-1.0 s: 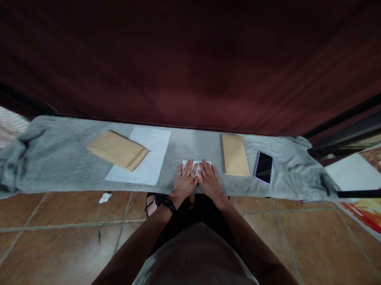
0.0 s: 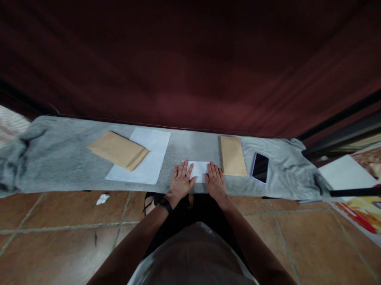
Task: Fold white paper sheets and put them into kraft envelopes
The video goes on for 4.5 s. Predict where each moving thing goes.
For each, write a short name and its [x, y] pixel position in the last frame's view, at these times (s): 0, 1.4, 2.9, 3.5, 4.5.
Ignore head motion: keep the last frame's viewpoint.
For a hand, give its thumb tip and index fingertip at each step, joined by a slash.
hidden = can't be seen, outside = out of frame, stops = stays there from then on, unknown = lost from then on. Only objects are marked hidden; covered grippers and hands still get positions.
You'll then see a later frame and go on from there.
folded white paper sheet: [198, 172] [200, 172] [199, 170] [186, 171] [181, 175]
left hand: [195, 178]/[193, 165] [183, 178]/[182, 167] [174, 184]/[188, 175] [180, 179]/[189, 172] [185, 180]/[181, 167]
right hand: [207, 176]/[209, 165] [207, 168]/[206, 166] [213, 181]/[203, 177] [191, 177]/[189, 169] [197, 176]/[201, 165]

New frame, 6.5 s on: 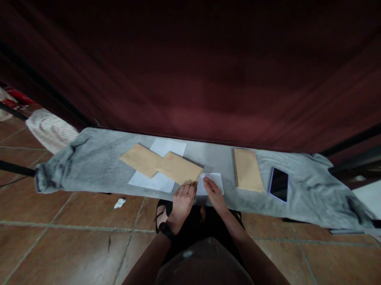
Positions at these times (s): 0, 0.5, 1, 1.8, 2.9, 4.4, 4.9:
kraft envelope: [179, 169] [183, 177] [187, 183] [192, 184] [197, 189] [200, 196] [198, 196]
left hand: [192, 192]/[194, 191] [199, 199]/[198, 180] [197, 198]/[206, 174] [199, 194]/[209, 174] [200, 201]/[216, 184] [195, 204]/[210, 187] [196, 206]/[208, 186]
right hand: [206, 183]/[203, 178] [204, 185]/[200, 182] [211, 186]/[207, 184] [211, 187]/[209, 183] unknown

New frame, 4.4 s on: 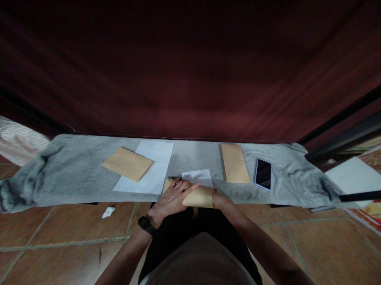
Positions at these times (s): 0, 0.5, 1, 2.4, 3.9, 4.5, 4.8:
folded white paper sheet: [198, 178] [198, 178] [198, 178] [209, 172] hidden [208, 180] [208, 180]
kraft envelope: [188, 194] [186, 195] [178, 192] [164, 191] [178, 189] stops
left hand: [185, 203]/[198, 184] [185, 205]/[195, 184] [180, 200]/[189, 180] [168, 198]/[168, 176] [182, 199]/[184, 175] [185, 199]/[188, 175] [185, 198]/[188, 175]

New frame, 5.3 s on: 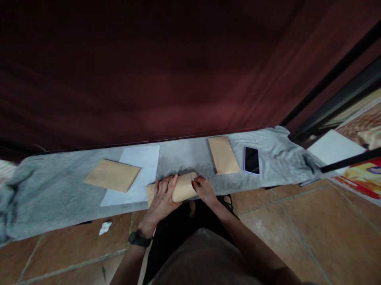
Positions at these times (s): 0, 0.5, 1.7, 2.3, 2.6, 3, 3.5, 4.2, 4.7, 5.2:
kraft envelope: [171, 189] [172, 189] [183, 169] [185, 167] [184, 165] [183, 168] stops
left hand: [179, 199]/[176, 176] [179, 199]/[177, 176] [191, 186]/[191, 184] [187, 183]/[185, 181] [182, 182]/[180, 180] [178, 184]/[175, 178] [187, 186]/[192, 175] [190, 165]/[190, 156] [189, 160]/[190, 151] [190, 172]/[194, 164]
right hand: [194, 182]/[191, 186] [194, 181]/[194, 183] [198, 181]/[198, 179] [196, 182]/[197, 179] [199, 177]/[197, 177] [198, 180]/[196, 175] [195, 184]/[190, 177] stops

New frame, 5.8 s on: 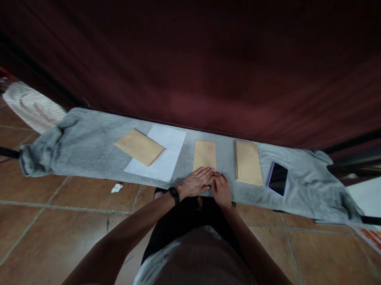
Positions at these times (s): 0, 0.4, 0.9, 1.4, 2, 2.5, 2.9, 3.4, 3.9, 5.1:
left hand: [209, 188]/[214, 175] [207, 197]/[211, 184] [208, 199]/[215, 183] [208, 199]/[214, 182] [207, 198]/[215, 182] [207, 194]/[213, 183] [203, 186]/[209, 180] [200, 185]/[205, 181] [201, 182]/[203, 178] [200, 179]/[201, 180]
right hand: [214, 183]/[210, 178] [210, 179]/[205, 172] [204, 160]/[201, 152] [201, 160]/[199, 150] [201, 150]/[200, 142] [207, 171]/[205, 161] [211, 188]/[209, 176] [214, 185]/[209, 180] [214, 182]/[210, 180] [203, 191]/[200, 181]

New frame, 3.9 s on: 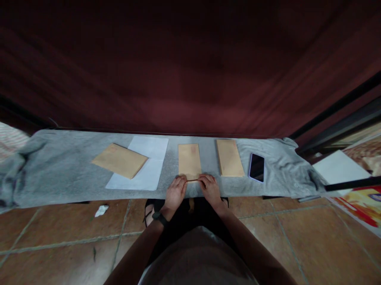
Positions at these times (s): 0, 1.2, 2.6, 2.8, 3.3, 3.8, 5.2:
left hand: [187, 184]/[189, 180] [186, 181]/[187, 182] [198, 197]/[197, 182] [199, 197]/[197, 183] [200, 198]/[198, 182] [199, 198]/[198, 183] [197, 199]/[197, 184]
right hand: [200, 181]/[197, 181] [190, 192]/[187, 183] [198, 190]/[193, 179] [195, 182]/[189, 174] [190, 158]/[186, 151] [184, 171]/[178, 162] [192, 191]/[190, 179]

